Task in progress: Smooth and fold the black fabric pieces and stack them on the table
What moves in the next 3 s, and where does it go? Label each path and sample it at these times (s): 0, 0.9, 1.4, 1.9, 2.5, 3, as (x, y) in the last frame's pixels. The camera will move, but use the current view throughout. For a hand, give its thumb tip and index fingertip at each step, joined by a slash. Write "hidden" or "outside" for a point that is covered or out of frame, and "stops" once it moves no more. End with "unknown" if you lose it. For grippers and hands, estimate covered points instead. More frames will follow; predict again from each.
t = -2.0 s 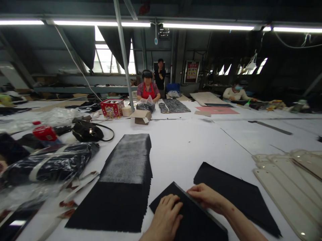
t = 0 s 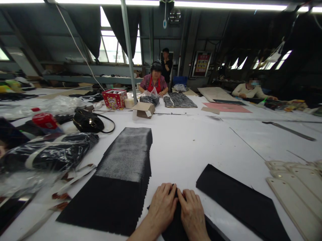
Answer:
black fabric piece: (180, 222) (178, 223) (180, 224) (182, 228) (184, 233) (186, 236)
left hand: (174, 199)/(178, 187) (170, 195)/(177, 185) (176, 202)/(183, 190) (181, 206)/(189, 197) (189, 220)/(201, 212) (198, 230)/(211, 223)
right hand: (183, 200)/(177, 189) (184, 199)/(177, 190) (194, 209)/(185, 200) (202, 220)/(193, 210) (215, 236)/(204, 225) outside/(212, 234)

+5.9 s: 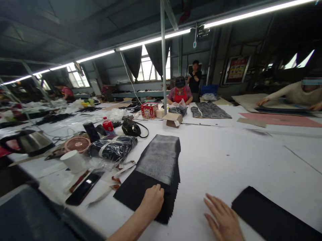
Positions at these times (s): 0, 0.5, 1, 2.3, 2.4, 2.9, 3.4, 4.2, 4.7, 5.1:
black fabric piece: (142, 194) (138, 187) (86, 212) (210, 238) (209, 236) (205, 228) (205, 229) (207, 237) outside outside
left hand: (160, 196)/(163, 198) (136, 181)/(137, 181) (104, 193)/(114, 193) (204, 212)/(210, 210) (201, 208)/(210, 202) (199, 205)/(208, 199) (199, 204)/(205, 196) (198, 206)/(206, 198) (203, 214)/(213, 207) (211, 223)/(222, 219)
right hand: (210, 215)/(205, 200) (170, 199)/(164, 197) (169, 199)/(167, 196) (215, 212)/(208, 202) (214, 213)/(207, 201) (213, 214)/(204, 200) (213, 215)/(205, 202) (215, 218)/(207, 205) (227, 237)/(217, 221) outside/(223, 232)

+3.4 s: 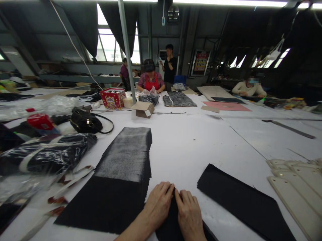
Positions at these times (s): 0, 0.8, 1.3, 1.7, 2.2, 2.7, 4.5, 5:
black fabric piece: (175, 222) outside outside outside outside outside (314, 232) (274, 212)
left hand: (169, 196)/(175, 186) (169, 198)/(176, 187) (173, 205)/(183, 195) (181, 212)/(190, 204) (188, 225)/(198, 216) (195, 238)/(209, 230) (223, 180)/(224, 183) (217, 180)/(218, 175)
right hand: (182, 202)/(175, 191) (184, 205)/(177, 194) (194, 218)/(186, 207) (202, 228)/(191, 215) outside/(201, 230) outside (269, 203)/(257, 198) (262, 198)/(255, 185)

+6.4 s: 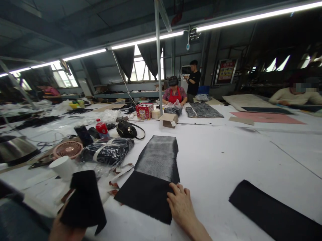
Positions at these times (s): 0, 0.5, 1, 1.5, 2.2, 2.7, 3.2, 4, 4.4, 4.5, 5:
black fabric piece: (182, 220) (215, 240) outside (207, 236) (207, 235) (206, 236) outside outside outside outside outside
right hand: (170, 198)/(167, 198) (219, 215)/(219, 226) (216, 211)/(209, 205) (213, 217)/(205, 203) (213, 217)/(205, 204) (208, 209)/(200, 197) (221, 224)/(209, 209) outside/(227, 233) outside outside outside

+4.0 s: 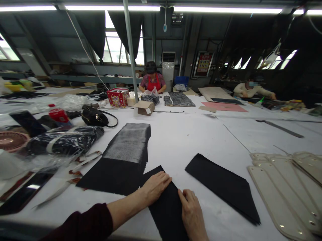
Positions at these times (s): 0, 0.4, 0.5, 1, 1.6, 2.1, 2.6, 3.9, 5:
black fabric piece: (167, 205) (167, 206) (168, 207) (170, 210) (169, 210) (169, 213) (202, 200) (218, 179) (218, 179)
black fabric piece: (111, 176) (111, 176) (111, 176) (111, 176) (111, 176) (111, 176) hidden (110, 177) (36, 182)
left hand: (166, 187)/(175, 181) (169, 191)/(179, 186) (170, 193)/(181, 190) (175, 201)/(188, 198) (181, 211)/(193, 206) (171, 190)/(172, 188) (194, 183)/(194, 185) (130, 175)/(131, 174) (16, 178)/(24, 168)
right hand: (184, 200)/(177, 191) (190, 207)/(182, 197) (191, 209)/(183, 200) (197, 218)/(188, 207) (206, 232)/(194, 213) (210, 233)/(197, 217) (222, 206)/(214, 199) (189, 174)/(189, 167) (135, 172)/(131, 172)

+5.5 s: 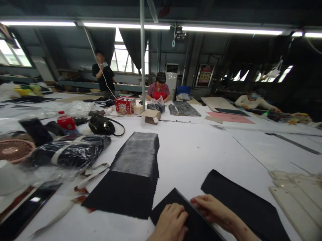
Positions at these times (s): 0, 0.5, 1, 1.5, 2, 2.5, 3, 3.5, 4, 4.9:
black fabric piece: (187, 220) (191, 221) (187, 216) (184, 214) (184, 214) (180, 217) (186, 221) (191, 227) (194, 233) outside
left hand: (190, 234)/(192, 221) (184, 212)/(186, 204) (178, 198)/(185, 188) (177, 198)/(184, 189) (177, 198)/(182, 189) (174, 193)/(181, 186) (176, 196)/(183, 188) (180, 200)/(186, 192) (185, 206)/(193, 199) (197, 222)/(207, 216)
right hand: (194, 197)/(192, 204) (189, 196)/(185, 192) (188, 199)/(183, 190) (187, 200)/(181, 192) (187, 200)/(181, 192) (184, 196)/(178, 188) (191, 203)/(183, 193) (197, 213)/(188, 201) (205, 222)/(196, 210) outside/(210, 227)

